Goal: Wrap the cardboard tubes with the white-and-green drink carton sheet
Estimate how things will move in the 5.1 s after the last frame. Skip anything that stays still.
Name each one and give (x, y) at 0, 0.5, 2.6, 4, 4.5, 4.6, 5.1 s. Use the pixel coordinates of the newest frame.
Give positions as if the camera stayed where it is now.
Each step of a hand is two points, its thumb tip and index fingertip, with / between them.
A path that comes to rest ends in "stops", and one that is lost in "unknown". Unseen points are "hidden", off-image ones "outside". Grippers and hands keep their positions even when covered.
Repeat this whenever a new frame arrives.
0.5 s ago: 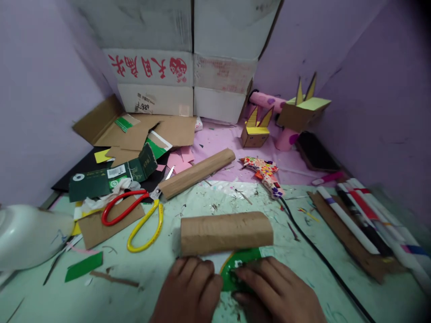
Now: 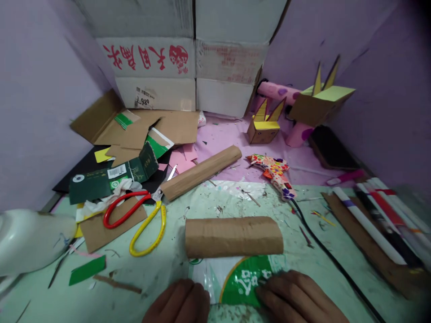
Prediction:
curled white-and-green carton sheet with brown back: (234, 259) (235, 258) (236, 263) hidden hidden hidden (231, 248)

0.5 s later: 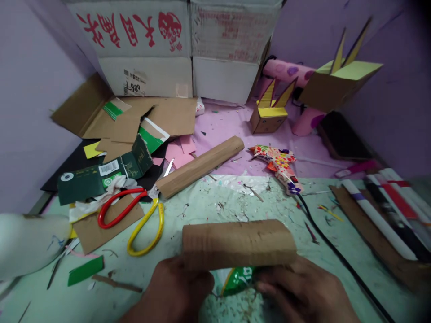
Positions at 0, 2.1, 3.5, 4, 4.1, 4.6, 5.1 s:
curled white-and-green carton sheet with brown back: (237, 256) (238, 262) hidden hidden hidden (233, 244) (237, 268)
left hand: (206, 276)/(205, 297) (230, 320)/(232, 309) unknown

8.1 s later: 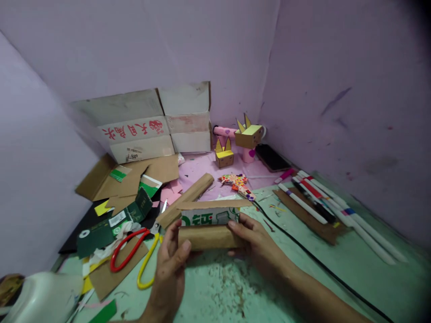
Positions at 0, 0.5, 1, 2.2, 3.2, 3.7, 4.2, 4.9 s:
curled white-and-green carton sheet with brown back: (210, 227) (203, 232) (202, 236) (203, 235) (227, 216) (208, 248) (215, 241) (215, 261)
left hand: (185, 241)/(177, 223) (194, 241)/(186, 233) (195, 242)/(187, 241) (187, 238)/(177, 242) (192, 283)/(187, 233) (185, 265)/(184, 247) (189, 255)/(189, 250) (233, 288)/(235, 265)
right hand: (223, 222)/(220, 218) (220, 220)/(218, 226) (214, 244)/(213, 222) (225, 288)/(216, 225) (236, 215)/(231, 220) unknown

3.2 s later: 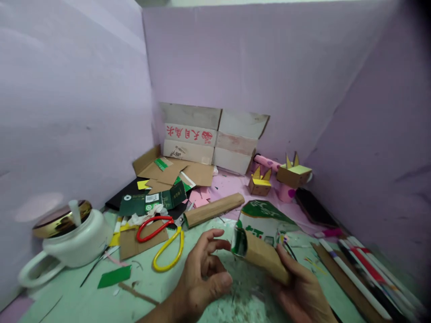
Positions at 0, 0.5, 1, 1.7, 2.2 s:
curled white-and-green carton sheet with brown back: (263, 240) (247, 256) (244, 257) (237, 279) (237, 300)
left hand: (230, 276)/(223, 234) (220, 259)/(218, 244) (217, 256)/(217, 251) (252, 319)/(259, 296) outside

